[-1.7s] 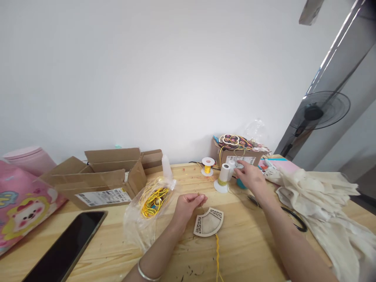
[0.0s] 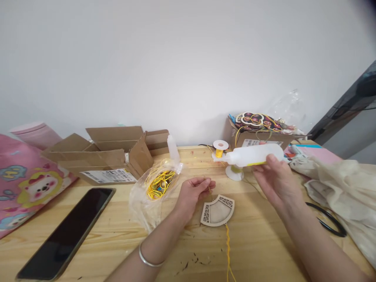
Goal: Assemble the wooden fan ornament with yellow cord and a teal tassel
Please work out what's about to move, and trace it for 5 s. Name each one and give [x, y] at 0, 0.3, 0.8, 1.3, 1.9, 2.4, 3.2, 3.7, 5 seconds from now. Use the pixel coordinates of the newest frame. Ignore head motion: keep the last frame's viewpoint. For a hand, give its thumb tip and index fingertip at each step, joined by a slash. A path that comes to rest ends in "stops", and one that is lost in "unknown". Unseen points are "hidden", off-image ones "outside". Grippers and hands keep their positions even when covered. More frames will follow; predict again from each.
white glue bottle with yellow label: [254, 155] [249, 158] [247, 165] [244, 164] [244, 166] [257, 159] [247, 163] [246, 163] [242, 167]
wooden fan ornament with yellow cord: [217, 211] [217, 211] [220, 221] stops
left hand: [209, 179]/[212, 180] [208, 178]/[211, 179] [216, 185]/[218, 187] [214, 186]/[217, 184] [217, 189]/[221, 187] [216, 188]/[219, 186] [219, 189]/[222, 189] stops
right hand: [262, 156]/[260, 149] [262, 153]/[249, 153] [258, 160]/[242, 158] [232, 169]/[237, 164] [231, 172]/[236, 164] [250, 160]/[246, 157] [236, 171]/[238, 162] [235, 170]/[237, 161] [226, 181]/[232, 167]

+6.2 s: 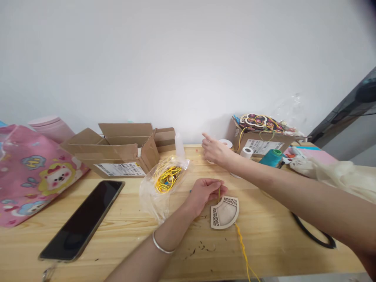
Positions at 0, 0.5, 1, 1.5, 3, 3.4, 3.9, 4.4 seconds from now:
wooden fan ornament with yellow cord: [224, 213] [225, 209] [228, 207] [231, 212] stops
left hand: [223, 182]/[226, 184] [219, 177]/[223, 174] [221, 179]/[225, 176] [222, 179]/[223, 182] [209, 168]/[217, 168] [223, 181]/[224, 184] [207, 168]/[208, 169] [209, 170]/[210, 173]
right hand: [205, 154]/[207, 162] [230, 170]/[224, 164] [221, 181]/[215, 177] [220, 184]/[214, 181] [220, 184]/[218, 188] [221, 184]/[215, 185] [220, 186]/[216, 187] [221, 183]/[218, 185]

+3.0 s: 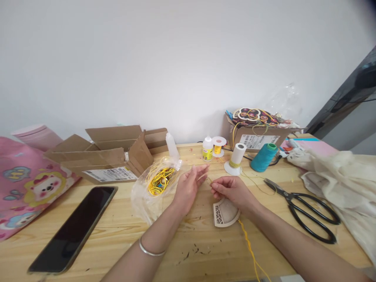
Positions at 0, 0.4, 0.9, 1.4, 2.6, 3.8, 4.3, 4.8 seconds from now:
left hand: [200, 169]/[209, 167] [215, 181]/[217, 184] [198, 168]/[199, 170] [201, 170]/[202, 173] [196, 167]/[201, 170] [208, 174]/[211, 172] [212, 176]/[215, 176] [166, 178]/[167, 181]

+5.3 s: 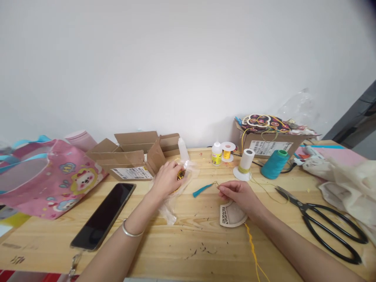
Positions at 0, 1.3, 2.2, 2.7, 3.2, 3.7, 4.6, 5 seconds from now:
round brass bead with teal spot: hidden hidden [210, 178] [210, 179] [182, 169] [178, 168] [208, 183] [209, 187]
left hand: [187, 177]/[184, 173] [171, 158]/[172, 159] [208, 176]/[209, 167] [207, 178]/[209, 171] [180, 167]/[186, 163] [182, 173]/[181, 165] [212, 188]/[215, 176] [209, 191]/[214, 185]

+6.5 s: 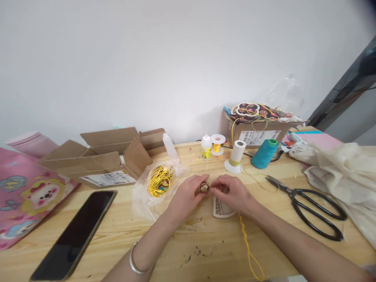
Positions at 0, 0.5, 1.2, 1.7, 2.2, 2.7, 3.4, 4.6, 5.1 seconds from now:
wooden fan ornament with yellow cord: [225, 205] [226, 206] [225, 206] [225, 205] [226, 206] [225, 205] [223, 207] [217, 211] [217, 210]
round brass bead with teal spot: [204, 188] [209, 189] [211, 192] [210, 192] [210, 193] [211, 190] [210, 191] [205, 192] [204, 194]
left hand: [206, 192]/[210, 178] [206, 195]/[211, 173] [209, 194]/[208, 192] [206, 193]/[206, 193] [207, 193]/[207, 194] [207, 192]/[208, 189] [199, 187]/[202, 188] [197, 179]/[201, 182] [197, 180]/[199, 182]
right hand: [212, 189]/[210, 190] [210, 194]/[206, 186] [213, 201]/[208, 188] [211, 200]/[206, 188] [211, 200]/[206, 187] [211, 198]/[207, 186] [213, 198]/[209, 186] [208, 201]/[204, 187] [206, 203]/[201, 187]

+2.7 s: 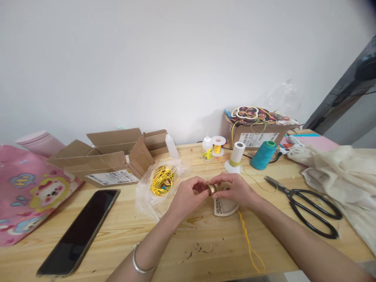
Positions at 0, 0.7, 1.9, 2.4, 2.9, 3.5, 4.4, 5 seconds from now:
wooden fan ornament with yellow cord: [226, 204] [223, 205] [218, 209] [217, 209] [223, 211] [228, 205] [224, 205] [222, 206]
round brass bead with teal spot: [211, 189] [211, 190] [207, 192] [206, 193] [206, 196] [192, 194] [191, 204] [189, 211]
left hand: [208, 191]/[209, 188] [200, 186]/[203, 187] [198, 178]/[202, 182] [198, 179]/[200, 181] [209, 202]/[212, 192] [202, 200]/[203, 188] [206, 191]/[208, 192] [205, 191]/[205, 192]
right hand: [212, 196]/[208, 185] [214, 196]/[210, 185] [209, 199]/[205, 186] [207, 201]/[202, 186] [214, 202]/[207, 186] [216, 193]/[216, 194] [211, 189]/[209, 189] [208, 189]/[204, 189]

